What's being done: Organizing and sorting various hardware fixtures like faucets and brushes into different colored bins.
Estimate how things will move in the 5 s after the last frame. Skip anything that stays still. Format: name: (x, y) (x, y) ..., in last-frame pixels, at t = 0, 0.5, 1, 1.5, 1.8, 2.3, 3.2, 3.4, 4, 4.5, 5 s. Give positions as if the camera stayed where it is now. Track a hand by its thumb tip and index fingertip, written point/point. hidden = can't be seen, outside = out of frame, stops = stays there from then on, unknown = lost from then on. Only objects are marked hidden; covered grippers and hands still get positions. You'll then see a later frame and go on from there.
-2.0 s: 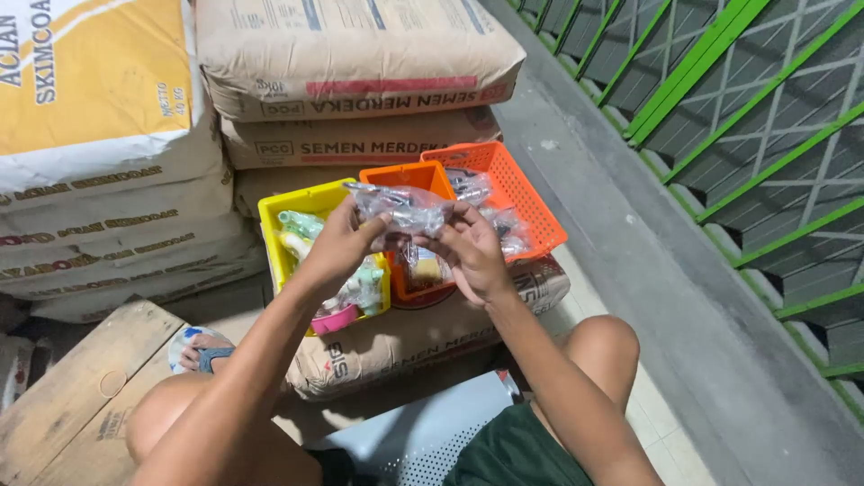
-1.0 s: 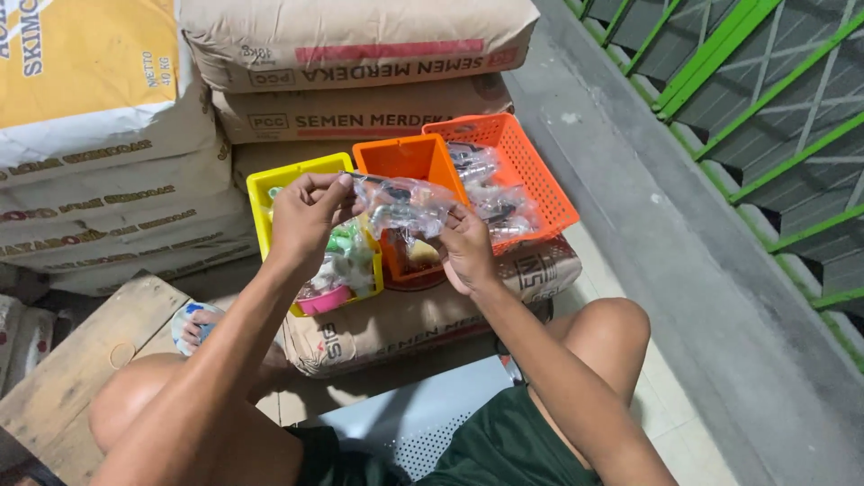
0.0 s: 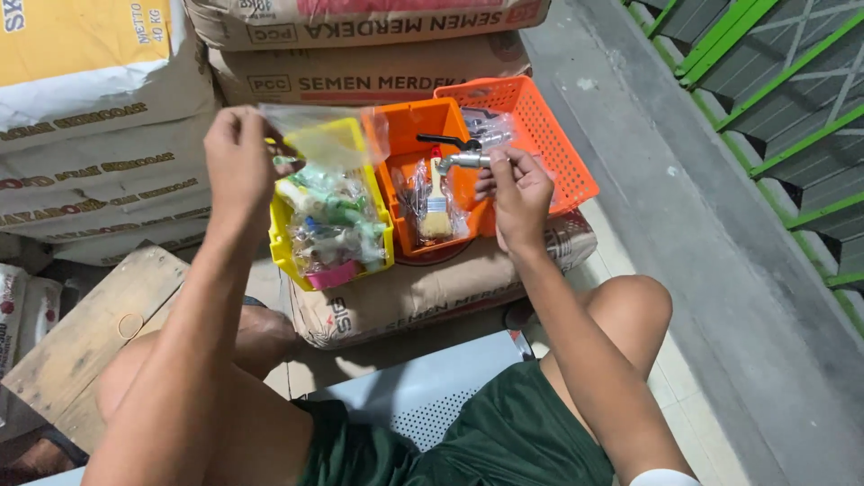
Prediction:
chrome faucet with black lever: (468, 157) (492, 154) (484, 160) (468, 152) (407, 159) (351, 181) (390, 203) (383, 202) (382, 216) (392, 225) (396, 221)
clear plastic faucet bag: (321, 136) (322, 180) (337, 187) (294, 173) stops
paintbrush with red-tipped handle: (436, 203) (436, 203) (436, 203) (436, 203) (436, 203) (436, 203) (429, 191) (449, 170) (469, 157) (477, 186) (493, 181)
left hand: (263, 119)/(270, 119) (271, 196)/(261, 180) (351, 209)/(341, 202) (309, 127)/(315, 119) (351, 141)/(357, 147) (377, 167)/(393, 191) (362, 171)/(403, 165) (354, 172)/(396, 163) (355, 185)/(395, 179) (380, 189)/(412, 203) (374, 186)/(407, 210)
right hand: (496, 152)/(492, 152) (519, 142)/(513, 146) (511, 147)/(503, 148) (485, 157)/(484, 151) (417, 193)/(427, 170) (378, 224)/(372, 213) (429, 221)/(436, 205) (441, 181)/(441, 174) (446, 163)/(452, 180) (448, 194)/(453, 220) (471, 186)/(466, 171)

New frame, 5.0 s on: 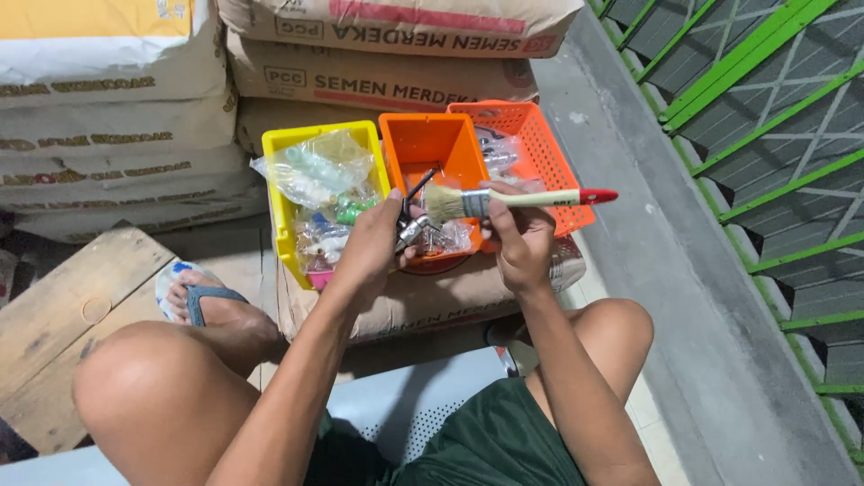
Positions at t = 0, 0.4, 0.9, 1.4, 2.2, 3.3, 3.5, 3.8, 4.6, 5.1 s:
chrome faucet with black lever: (412, 228) (427, 241) (429, 219) (415, 237) (402, 237) (399, 230) (409, 231) (410, 244) (408, 235) (430, 216)
paintbrush with red-tipped handle: (510, 200) (500, 208) (510, 205) (503, 213) (479, 221) (415, 256) (424, 251) (427, 263) (425, 260) (400, 188)
left hand: (396, 191)/(423, 218) (465, 243)/(441, 221) (437, 230)/(436, 229) (417, 182)/(442, 230) (382, 194)/(415, 205) (383, 176)/(423, 191) (382, 179)/(419, 210) (395, 189)/(424, 231) (390, 183)/(429, 216) (428, 209)/(437, 213)
right hand: (492, 202)/(487, 187) (475, 207)/(472, 190) (489, 200)/(488, 182) (488, 204)/(479, 181) (456, 218)/(444, 192) (442, 209)/(410, 227) (437, 216)/(413, 224) (462, 230)/(444, 249) (435, 227)/(413, 231) (435, 238)/(435, 210)

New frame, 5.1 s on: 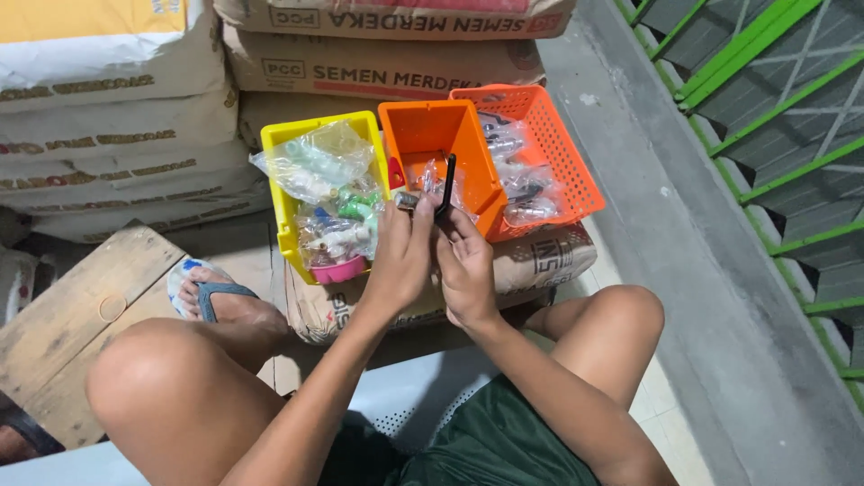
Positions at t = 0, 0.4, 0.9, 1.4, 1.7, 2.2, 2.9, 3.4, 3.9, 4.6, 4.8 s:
chrome faucet with black lever: (429, 205) (482, 194) (482, 215) (513, 199) (512, 194) (455, 217) (443, 213) (454, 209) (459, 218) (458, 225) (448, 234)
clear plastic faucet bag: (315, 161) (315, 161) (340, 158) (431, 137) (447, 170) (437, 164) stops
paintbrush with red-tipped handle: (397, 178) (379, 182) (318, 152) (384, 139) (415, 114) (389, 188) (382, 213) (325, 238) (268, 263) (372, 222) (364, 212)
left hand: (425, 199)/(436, 202) (384, 191)/(391, 133) (354, 185)/(318, 162) (423, 169)/(427, 167) (421, 136)/(421, 134) (404, 183)/(416, 168) (404, 219)/(412, 208) unknown
right hand: (435, 228)/(435, 199) (491, 184)/(492, 178) (477, 198)/(479, 189) (515, 180)/(515, 174) (524, 185)/(511, 167) (467, 206)/(453, 189) (454, 203)/(434, 212) (470, 184)/(452, 196) (472, 192)/(450, 203) (466, 190)/(444, 199) (456, 208)/(435, 225)

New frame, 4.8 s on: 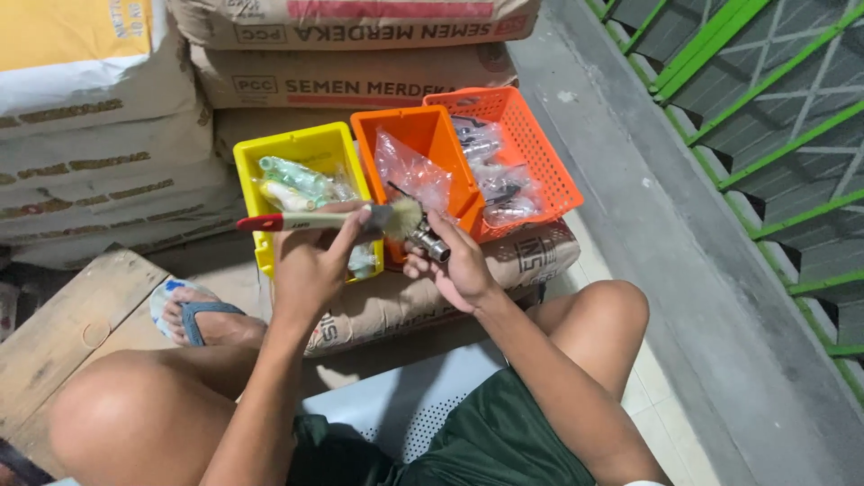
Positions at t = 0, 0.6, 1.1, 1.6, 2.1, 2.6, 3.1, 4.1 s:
chrome faucet with black lever: (424, 236) (435, 235) (416, 250) (430, 236) (407, 253) (433, 215) (432, 159) (414, 196)
paintbrush with red-tipped handle: (337, 220) (355, 220) (319, 203) (354, 221) (325, 204) (382, 209) (380, 113) (347, 135)
left hand: (362, 214)/(363, 205) (373, 220)/(376, 212) (359, 197)/(365, 212) (376, 214)/(383, 207) (359, 206)/(369, 201) (406, 206)/(410, 184) (415, 122)/(409, 116) (379, 150)/(378, 139)
right hand: (430, 210)/(411, 228) (437, 209)/(420, 222) (430, 225)/(408, 241) (433, 216)/(415, 225) (419, 233)/(404, 237) (442, 193)/(426, 193) (435, 134)/(421, 147) (422, 171)/(413, 195)

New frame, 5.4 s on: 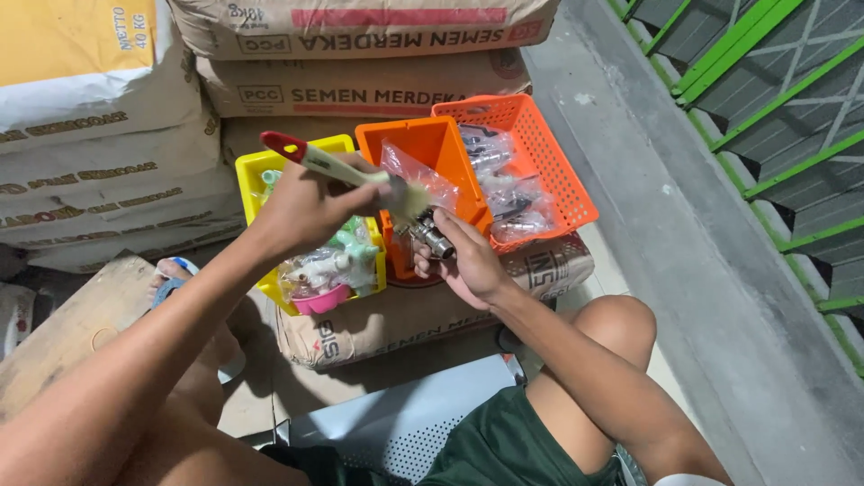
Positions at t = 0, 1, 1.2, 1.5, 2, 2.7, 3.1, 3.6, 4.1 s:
chrome faucet with black lever: (428, 231) (430, 234) (434, 233) (442, 234) (448, 235) (446, 229) (447, 240) (433, 219) (444, 229)
paintbrush with red-tipped handle: (351, 174) (358, 166) (370, 177) (380, 186) (387, 173) (393, 169) (407, 191) (381, 176) (398, 188)
left hand: (387, 200)/(392, 191) (392, 194)/(394, 183) (401, 197)/(402, 186) (412, 205)/(415, 191) (426, 201)/(426, 192) (424, 203)/(428, 186) (425, 213)/(427, 203) (408, 196)/(409, 181) (413, 205)/(415, 188)
right hand: (437, 210)/(419, 223) (441, 216)/(424, 227) (443, 212)/(426, 225) (447, 211)/(432, 219) (453, 213)/(436, 218) (456, 207)/(438, 217) (449, 218)/(432, 214) (427, 235)/(423, 221) (437, 241)/(424, 229)

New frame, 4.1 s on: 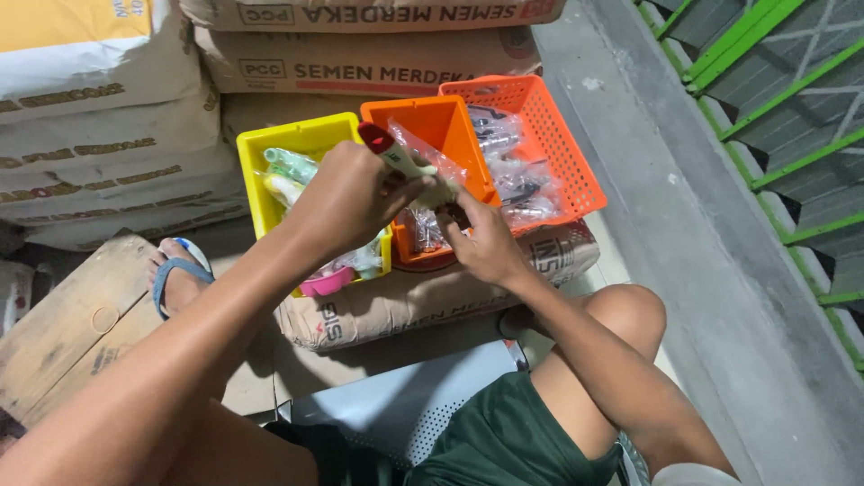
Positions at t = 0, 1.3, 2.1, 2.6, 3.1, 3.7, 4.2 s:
chrome faucet with black lever: (452, 211) (452, 208) (448, 206) (449, 198) (461, 204) (434, 211) (434, 216)
paintbrush with red-tipped handle: (409, 166) (388, 137) (425, 145) (403, 161) (388, 150) (385, 154) (392, 161)
left hand: (423, 184)/(426, 166) (418, 161)/(420, 144) (446, 164)/(455, 151) (419, 175)/(431, 158) (413, 173)/(426, 148) (418, 181)/(415, 178) (415, 173)/(421, 160)
right hand: (445, 223)/(432, 210) (470, 176)/(459, 222) (467, 193)/(452, 212) (458, 170)/(433, 177) (463, 192)/(452, 182) (439, 213)/(425, 208) (450, 205)/(440, 215)

